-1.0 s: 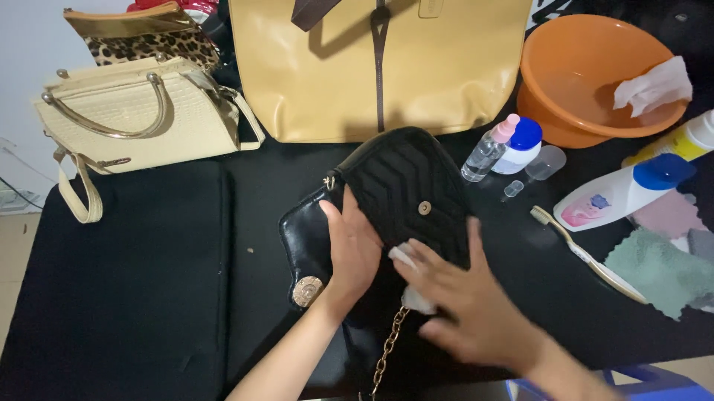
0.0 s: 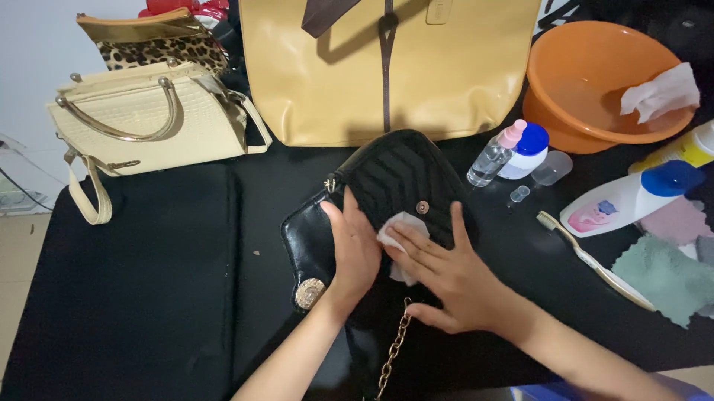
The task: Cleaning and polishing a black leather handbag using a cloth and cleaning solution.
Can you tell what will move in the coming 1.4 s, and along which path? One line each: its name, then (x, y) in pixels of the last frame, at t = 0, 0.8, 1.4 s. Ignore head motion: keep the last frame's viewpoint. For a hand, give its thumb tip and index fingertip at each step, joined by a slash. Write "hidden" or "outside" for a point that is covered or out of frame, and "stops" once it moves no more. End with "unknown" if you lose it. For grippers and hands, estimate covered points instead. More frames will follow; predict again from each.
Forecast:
white cleaning wipe: (403, 243) (389, 166) (399, 201)
left hand: (366, 222)/(362, 186) (322, 193)/(356, 156) (320, 197)/(343, 163)
right hand: (403, 307)/(387, 241) (378, 236)/(371, 170) (377, 263)/(379, 202)

